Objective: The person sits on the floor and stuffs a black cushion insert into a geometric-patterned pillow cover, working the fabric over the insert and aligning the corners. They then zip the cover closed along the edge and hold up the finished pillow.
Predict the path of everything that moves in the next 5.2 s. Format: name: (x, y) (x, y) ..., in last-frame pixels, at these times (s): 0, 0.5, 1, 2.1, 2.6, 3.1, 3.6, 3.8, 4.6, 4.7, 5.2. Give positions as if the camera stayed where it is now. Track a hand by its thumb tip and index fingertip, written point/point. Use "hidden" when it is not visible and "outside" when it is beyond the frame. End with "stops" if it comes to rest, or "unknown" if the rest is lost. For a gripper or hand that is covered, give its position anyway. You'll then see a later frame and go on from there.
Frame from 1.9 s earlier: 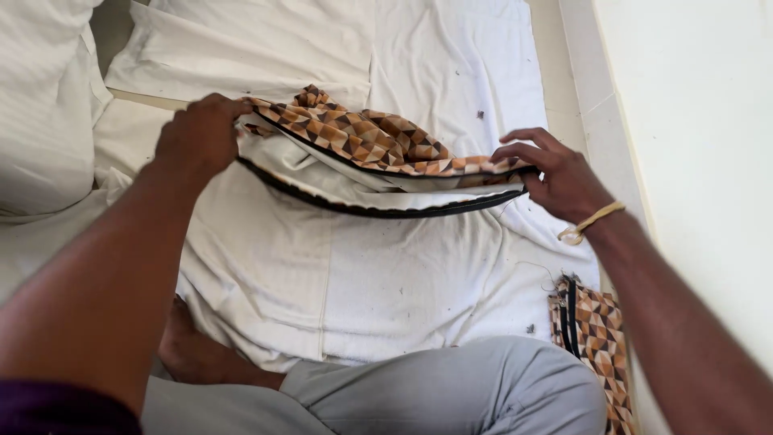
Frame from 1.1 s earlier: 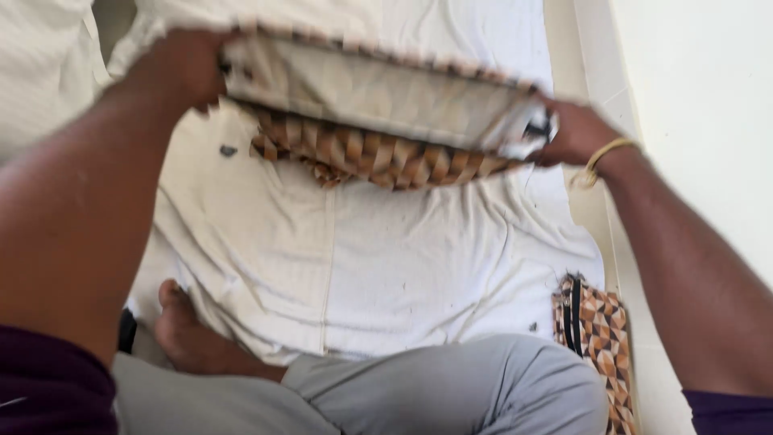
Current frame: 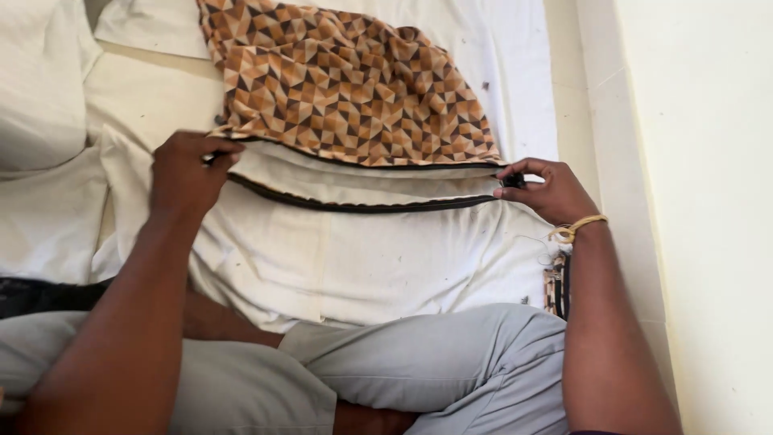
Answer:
brown geometric-patterned zippered pillow cover: (353, 103) (351, 109) (352, 113) (327, 116) (337, 111) (334, 112) (336, 116) stops
left hand: (232, 162)/(232, 150) (232, 165)/(226, 148) (227, 174)/(228, 165) (271, 191)/(255, 138) (275, 203)/(271, 156) (286, 200)/(269, 176) (281, 182)/(262, 173) (282, 183)/(264, 172) (275, 178)/(269, 169) (275, 178)/(269, 169) (271, 174)/(265, 164)
right hand: (500, 192)/(501, 180) (502, 175)/(506, 184) (503, 186)/(499, 170) (290, 186)/(280, 188) (294, 185)/(283, 183) (295, 196)/(282, 190) (302, 186)/(291, 184) (301, 186)/(292, 184) (290, 189)/(291, 184) stops

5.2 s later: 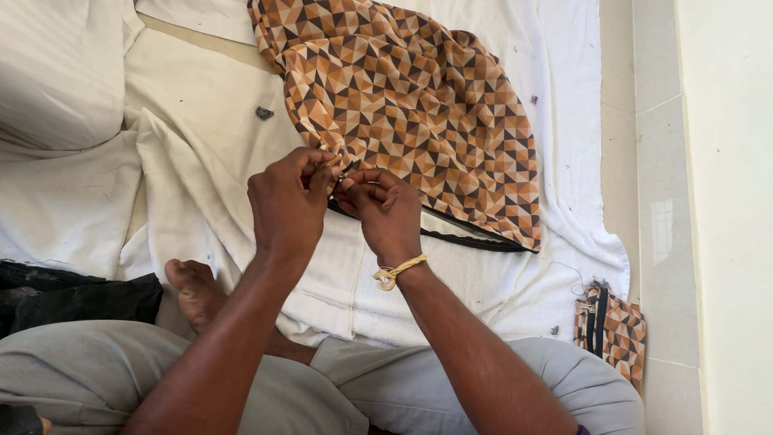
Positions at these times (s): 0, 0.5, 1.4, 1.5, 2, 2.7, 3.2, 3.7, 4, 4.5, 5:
left hand: (333, 168)/(328, 156) (338, 179)/(340, 164) (321, 188)/(343, 176) (327, 186)/(344, 174) (351, 181)/(330, 175) (328, 178)/(325, 168) (333, 180)/(330, 165) (336, 188)/(339, 174) (321, 192)/(335, 181) (333, 170)/(333, 154) (348, 188)/(352, 172)
right hand: (348, 184)/(345, 179) (348, 188)/(347, 181) (352, 185)/(346, 183) (352, 183)/(346, 182) (356, 186)/(353, 183) (350, 194)/(343, 190) (348, 190)/(346, 187) (351, 189)/(347, 185) (354, 188)/(349, 185) (371, 190)/(366, 190) (363, 184)/(362, 182)

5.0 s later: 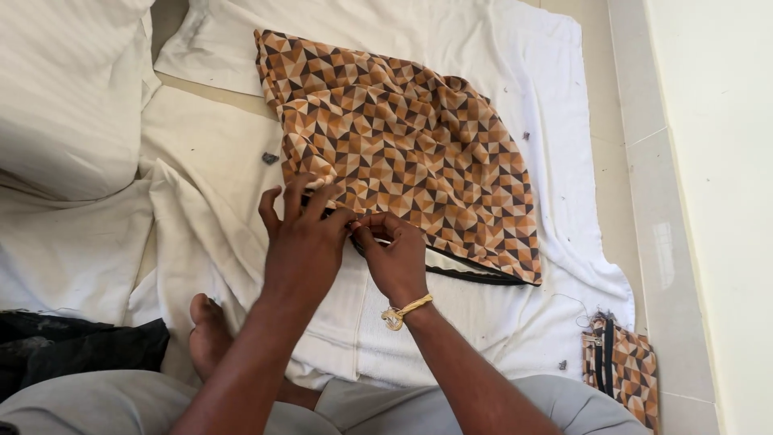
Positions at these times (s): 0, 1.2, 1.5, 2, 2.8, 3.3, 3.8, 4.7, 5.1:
brown geometric-patterned zippered pillow cover: (401, 155) (403, 156) (406, 155) (408, 155) (408, 157) (416, 158) (416, 158) (405, 157) (405, 153)
right hand: (358, 226)/(357, 224) (358, 223)/(359, 223) (361, 225)/(361, 224) (365, 226)/(364, 226) (362, 227)/(364, 228) (365, 230)/(363, 230) (366, 227)/(368, 229) (373, 234)/(373, 230) (374, 233)/(370, 230)

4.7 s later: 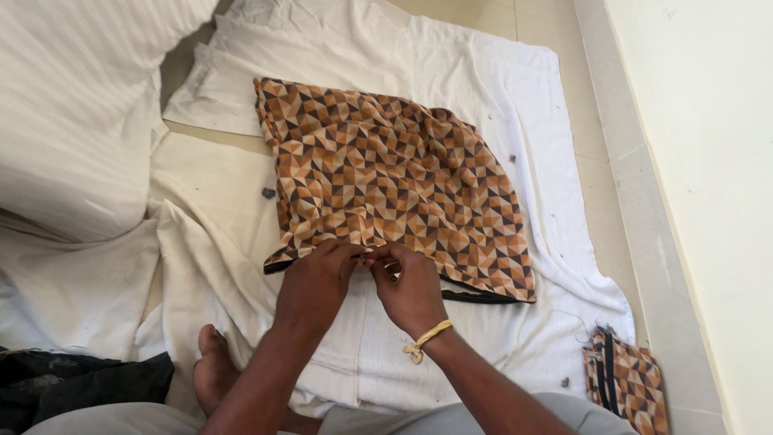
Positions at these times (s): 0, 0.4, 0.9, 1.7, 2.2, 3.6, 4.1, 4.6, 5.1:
left hand: (353, 259)/(356, 250) (351, 261)/(355, 256) (350, 265)/(355, 257) (360, 271)/(364, 258) (354, 268)/(357, 257) (365, 286)/(372, 275) (367, 280)/(367, 266) (374, 282)/(373, 268) (368, 278)/(366, 271)
right hand: (370, 262)/(370, 259) (371, 261)/(368, 259) (371, 266)/(369, 268) (373, 265)/(370, 268) (374, 267)/(371, 269) (389, 282)/(382, 281) (390, 277)/(386, 278) (397, 276)/(393, 277) (398, 277)/(394, 277)

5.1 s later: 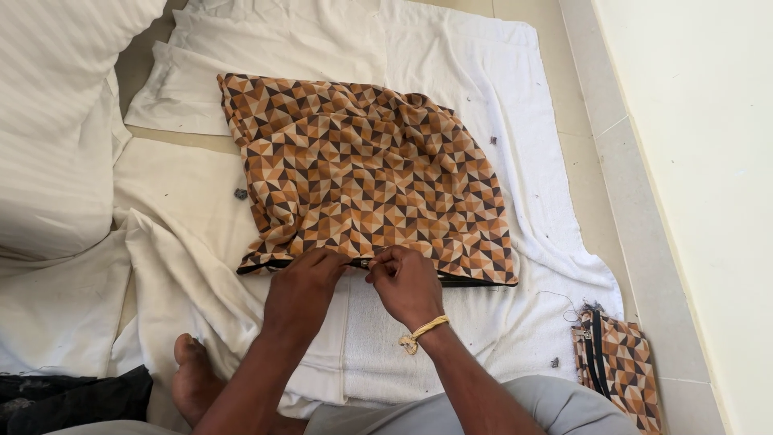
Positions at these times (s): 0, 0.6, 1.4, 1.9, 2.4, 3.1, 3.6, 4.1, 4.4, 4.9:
left hand: (343, 269)/(342, 262) (359, 270)/(355, 257) (360, 271)/(358, 261) (361, 272)/(357, 262) (377, 284)/(381, 269) (375, 285)/(381, 271) (371, 283)/(377, 268) (380, 290)/(389, 270) (377, 289)/(387, 275) (380, 279)/(385, 264)
right hand: (376, 265)/(372, 266) (382, 263)/(380, 263) (384, 270)/(383, 270) (391, 270)/(395, 276) (397, 280)/(397, 274) (397, 280)/(397, 277) (407, 281)/(405, 278) (404, 282)/(407, 282) (402, 282)/(405, 283) (413, 277)/(412, 275)

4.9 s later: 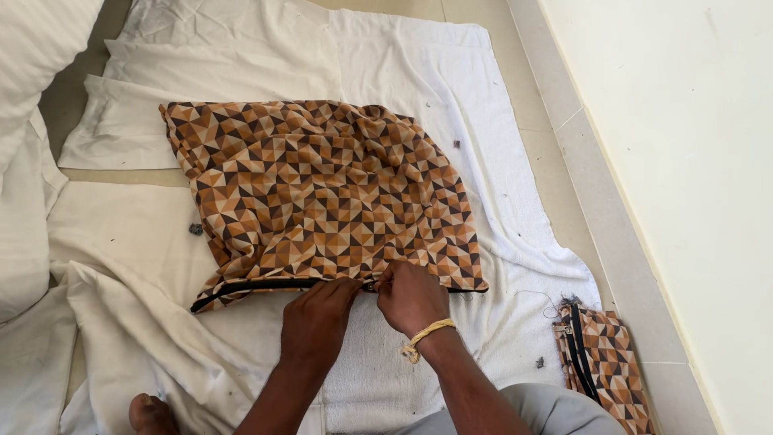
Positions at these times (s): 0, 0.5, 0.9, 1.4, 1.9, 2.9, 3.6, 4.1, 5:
brown geometric-patterned zippered pillow cover: (331, 201) (326, 196) (329, 194) (331, 197) (332, 197) (330, 197) (327, 187) (330, 186) (323, 183)
left hand: (352, 297)/(356, 280) (371, 293)/(380, 271) (375, 292)/(384, 281) (377, 291)/(380, 281) (376, 288)/(376, 280) (383, 294)/(392, 278) (409, 282)/(414, 258) (404, 276)/(412, 261) (397, 268)/(401, 255)
right hand: (386, 290)/(386, 288) (392, 293)/(398, 283) (403, 293)/(404, 282) (404, 294)/(405, 286) (415, 290)/(414, 283) (421, 287)/(420, 286) (432, 276)/(431, 271) (434, 272)/(433, 271) (439, 276)/(439, 271)

